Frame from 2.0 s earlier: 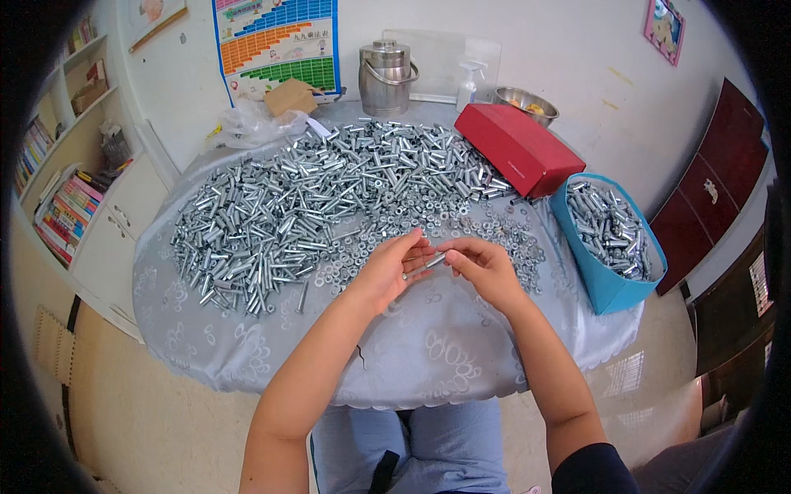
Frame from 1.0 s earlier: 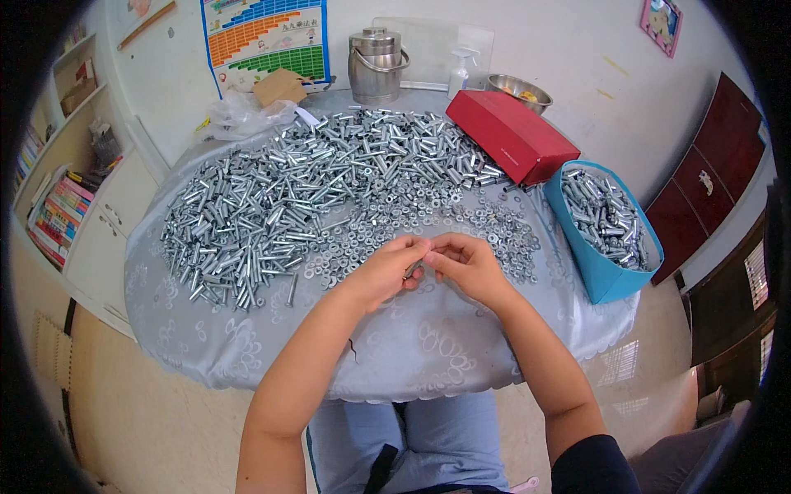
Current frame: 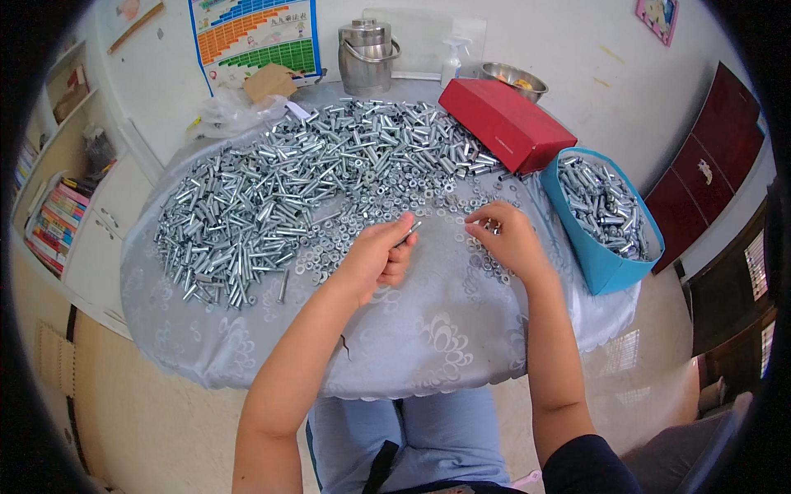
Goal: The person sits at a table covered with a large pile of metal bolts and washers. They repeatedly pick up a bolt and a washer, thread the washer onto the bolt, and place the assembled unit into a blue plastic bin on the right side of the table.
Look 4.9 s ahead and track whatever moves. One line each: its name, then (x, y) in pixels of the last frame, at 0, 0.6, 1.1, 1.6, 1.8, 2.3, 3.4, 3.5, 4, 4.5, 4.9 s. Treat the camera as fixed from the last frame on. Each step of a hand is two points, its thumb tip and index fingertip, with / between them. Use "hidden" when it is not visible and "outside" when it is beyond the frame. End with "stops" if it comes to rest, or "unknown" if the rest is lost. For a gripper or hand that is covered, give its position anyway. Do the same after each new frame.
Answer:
steel bolt with sleeve: (409, 232) (406, 233) (406, 230) (406, 229) (406, 229) (406, 228) (421, 246) (421, 245) (415, 247) stops
small metal washer: hidden hidden hidden hidden hidden (467, 245) (432, 237) (432, 237) (427, 242) stops
right hand: (472, 232)/(472, 222) (484, 250)/(483, 239) (487, 239)/(489, 233) (476, 250)/(477, 247) (476, 250)/(476, 243) (476, 252)/(474, 243) (441, 241)/(435, 230) (440, 241)/(433, 230) (437, 242)/(428, 232) (435, 243)/(431, 234) (428, 254)/(426, 238)

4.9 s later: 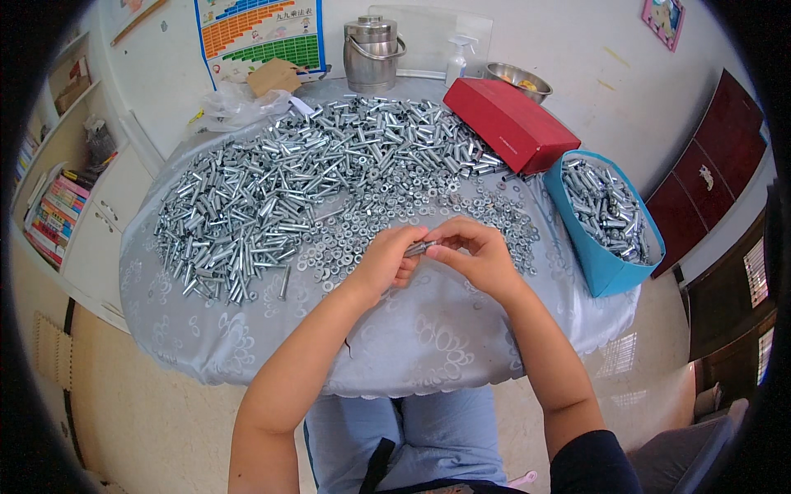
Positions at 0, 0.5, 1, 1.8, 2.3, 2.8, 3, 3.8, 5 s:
steel hex nut: hidden hidden hidden (488, 229) (431, 238) (433, 238) (430, 236) (426, 248) (433, 252)
right hand: (432, 253)/(430, 237) (476, 212)/(476, 200) (495, 232)/(492, 223) (497, 233)/(493, 224) (440, 241)/(436, 231) (442, 238)/(434, 234) (439, 243)/(432, 233) (429, 255)/(431, 248) (428, 262)/(434, 250)

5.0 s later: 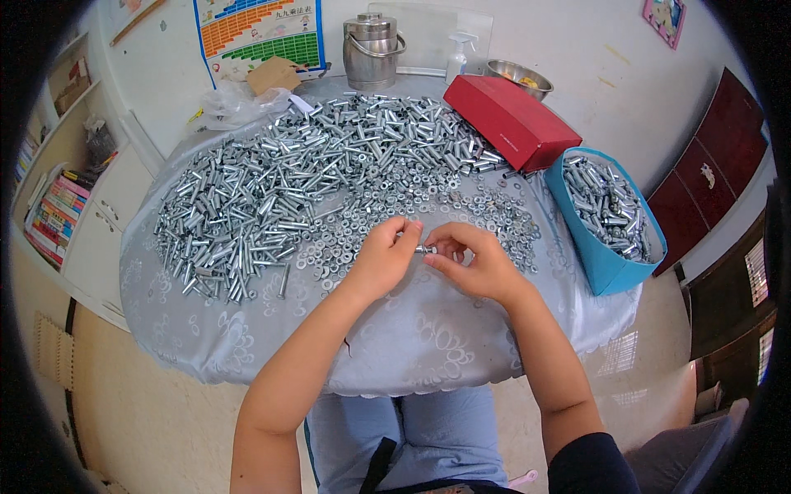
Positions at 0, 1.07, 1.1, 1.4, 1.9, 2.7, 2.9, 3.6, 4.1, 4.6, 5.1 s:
steel bolt with sleeve: (420, 249) (406, 234) (407, 234) (411, 238) (417, 243) (419, 248) (419, 246) (418, 244) (420, 247) stops
small metal washer: (425, 249) (411, 234) (411, 234) (417, 238) (422, 243) (423, 250) stops
steel hex nut: (433, 249) (424, 280) (426, 276) (435, 236) (430, 244) (429, 249) (431, 246) (430, 245) (432, 249) stops
left hand: (418, 225)/(415, 243) (401, 209)/(401, 234) (402, 210)/(402, 234) (407, 213)/(406, 238) (415, 215)/(417, 237) (421, 220)/(420, 241) (419, 220)/(419, 241) (417, 219)/(414, 243) stops
right hand: (428, 260)/(434, 248) (430, 289)/(426, 273) (430, 285)/(427, 270) (437, 247)/(438, 232) (432, 253)/(432, 240) (430, 256)/(434, 240) (431, 258)/(434, 243) (429, 255)/(432, 243) (428, 260)/(430, 247) (428, 261)/(431, 244) (428, 258)/(436, 264)

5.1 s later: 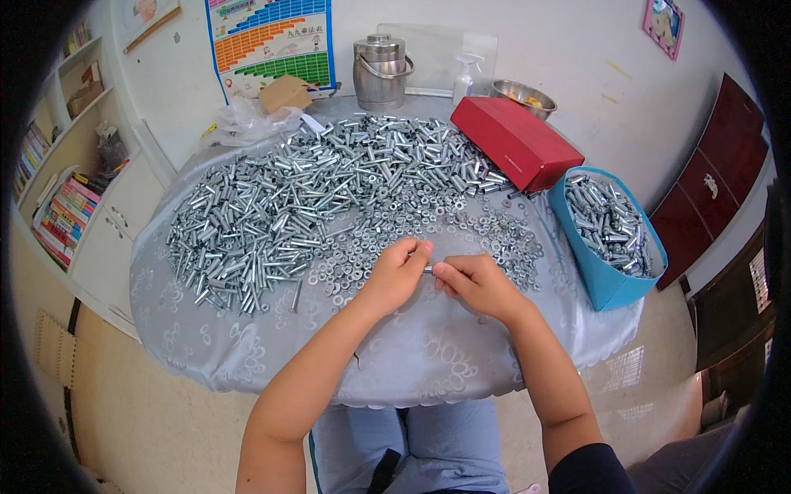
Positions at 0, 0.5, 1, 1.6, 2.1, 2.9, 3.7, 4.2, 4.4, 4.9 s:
steel anchor sleeve: hidden hidden hidden hidden hidden (515, 193) (485, 191) (456, 216) (457, 215) (439, 225)
steel bolt: hidden hidden hidden hidden hidden hidden hidden (341, 224) (359, 212) (413, 237)
left hand: (428, 243)/(423, 265) (431, 244)/(430, 261) (432, 253)/(429, 254) (429, 250)/(423, 241) (370, 209)/(361, 207) (357, 217)/(358, 211) (334, 224)/(337, 209) (343, 229)/(338, 227) (360, 217)/(356, 213) (420, 237)/(418, 232)
right hand: (435, 276)/(442, 282) (433, 270)/(445, 288) (438, 264)/(455, 296) (599, 194)/(582, 190) (548, 206)/(544, 210) (524, 197)/(516, 192) (485, 193)/(489, 185) (468, 210)/(462, 210) (472, 210)/(464, 209) (452, 222)/(451, 214)

